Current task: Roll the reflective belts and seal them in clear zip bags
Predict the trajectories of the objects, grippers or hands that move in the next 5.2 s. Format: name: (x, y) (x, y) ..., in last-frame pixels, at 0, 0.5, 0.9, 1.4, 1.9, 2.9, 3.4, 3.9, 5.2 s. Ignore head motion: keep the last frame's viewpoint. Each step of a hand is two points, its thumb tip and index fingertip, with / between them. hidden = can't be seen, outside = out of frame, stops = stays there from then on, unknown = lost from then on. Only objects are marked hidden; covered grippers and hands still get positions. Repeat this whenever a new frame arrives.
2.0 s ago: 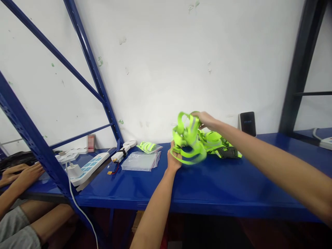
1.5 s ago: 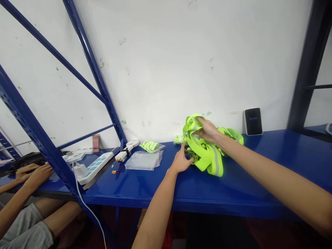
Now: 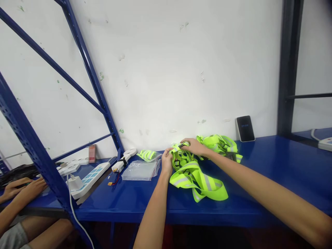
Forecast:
neon yellow reflective belt: (193, 174) (192, 182) (193, 189) (191, 182) (190, 175) (185, 170) (190, 171) (184, 165) (186, 160)
right hand: (182, 148)/(180, 144) (181, 154)/(175, 142) (180, 160)/(172, 150) (185, 149)/(183, 144) (187, 154)/(179, 150) (182, 166)/(177, 145) (188, 154)/(185, 141) (182, 161)/(177, 144) (186, 160)/(185, 139)

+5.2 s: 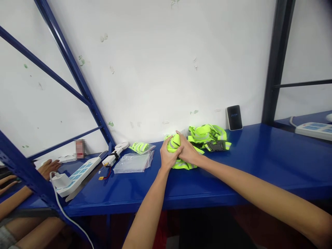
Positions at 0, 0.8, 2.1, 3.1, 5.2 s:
neon yellow reflective belt: (177, 151) (165, 145) (172, 148) (171, 144) (170, 140)
left hand: (181, 146)/(173, 136) (158, 138)/(160, 140) (160, 140)/(163, 138) (159, 140)/(165, 139) (156, 138)/(165, 137)
right hand: (178, 151)/(176, 131) (173, 158)/(169, 139) (177, 153)/(172, 139) (174, 151)/(172, 134) (183, 136)/(182, 143)

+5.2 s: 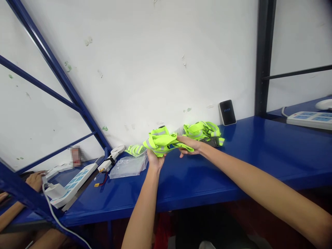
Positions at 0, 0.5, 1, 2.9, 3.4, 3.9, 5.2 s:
neon yellow reflective belt: (163, 141) (168, 142) (158, 140) (161, 143) (166, 140) (163, 143) (172, 144)
left hand: (149, 140)/(158, 138) (165, 142)/(158, 138) (154, 141)/(145, 144) unknown
right hand: (175, 136)/(175, 143) (175, 135)/(173, 133) (167, 129)/(164, 125) (162, 132)/(156, 135) (162, 137)/(165, 138) (161, 142)/(164, 138) (177, 135)/(173, 139)

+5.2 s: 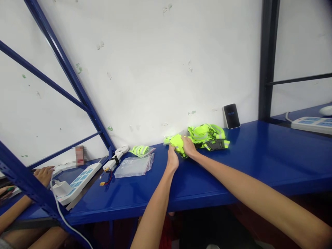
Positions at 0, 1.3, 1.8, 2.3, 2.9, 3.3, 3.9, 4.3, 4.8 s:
neon yellow reflective belt: (178, 145) (185, 157) (184, 150) (185, 151) (186, 151) (187, 152) stops
clear zip bag: hidden (140, 161) (160, 145) (159, 145) (163, 150) (163, 151) (162, 148) (165, 144) (162, 152)
left hand: (175, 145)/(177, 144) (146, 161)/(147, 160) (171, 146)/(172, 142) (176, 150)/(177, 144) (181, 158)/(178, 144) (182, 157)/(180, 144) (183, 156)/(182, 143) (184, 158)/(181, 143) (185, 160)/(182, 144)
right hand: (183, 136)/(179, 140) (185, 147)/(182, 145) (187, 139)/(187, 141) (186, 140)/(188, 142) (186, 141)/(183, 143) (187, 141)/(187, 148) (185, 143)/(183, 139) (185, 144)/(183, 142) (183, 146)/(184, 149)

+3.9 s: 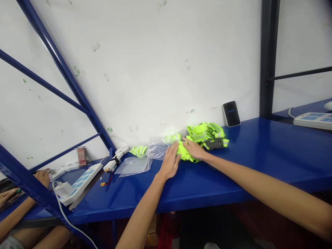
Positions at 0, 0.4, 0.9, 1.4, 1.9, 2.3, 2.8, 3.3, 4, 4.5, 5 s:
neon yellow reflective belt: (186, 151) (185, 151) (185, 154) (185, 154) (183, 156) (183, 158) (184, 158) (185, 160) (177, 153) (167, 157) (174, 148)
clear zip bag: (160, 149) (162, 145) (159, 153) (162, 153) (158, 156) (160, 157) (158, 159) (164, 160) (167, 157) (172, 157) (174, 148)
left hand: (180, 156)/(180, 143) (181, 158)/(179, 143) (182, 160)/(179, 144) (181, 159)/(178, 144) (181, 160)/(176, 144) (186, 166)/(181, 147) (187, 174)/(181, 149) (195, 173)/(191, 152) (185, 160)/(177, 143) (190, 163)/(188, 146) (175, 151)/(169, 140)
right hand: (183, 143)/(181, 138) (183, 144)/(181, 141) (180, 146)/(182, 149) (180, 147)/(183, 149) (179, 148)/(180, 148) (181, 148)/(181, 151) (182, 150)/(182, 148) (186, 142)/(181, 138) (182, 154)/(175, 148) unknown

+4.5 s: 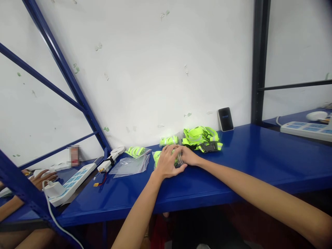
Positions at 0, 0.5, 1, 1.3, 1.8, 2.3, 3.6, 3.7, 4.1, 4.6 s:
neon yellow reflective belt: (164, 158) (170, 150) (171, 152) (171, 153) (176, 156) (175, 156) stops
clear zip bag: (168, 158) (171, 150) (170, 150) (171, 151) (175, 154) (174, 155) stops
left hand: (186, 165)/(184, 148) (172, 153)/(166, 141) (165, 146)/(161, 143) (164, 145)/(166, 146) (170, 148)/(172, 152) (167, 151)/(169, 152) (166, 150)/(167, 148) (166, 150)/(166, 147) (166, 150)/(167, 148) (168, 151)/(169, 150)

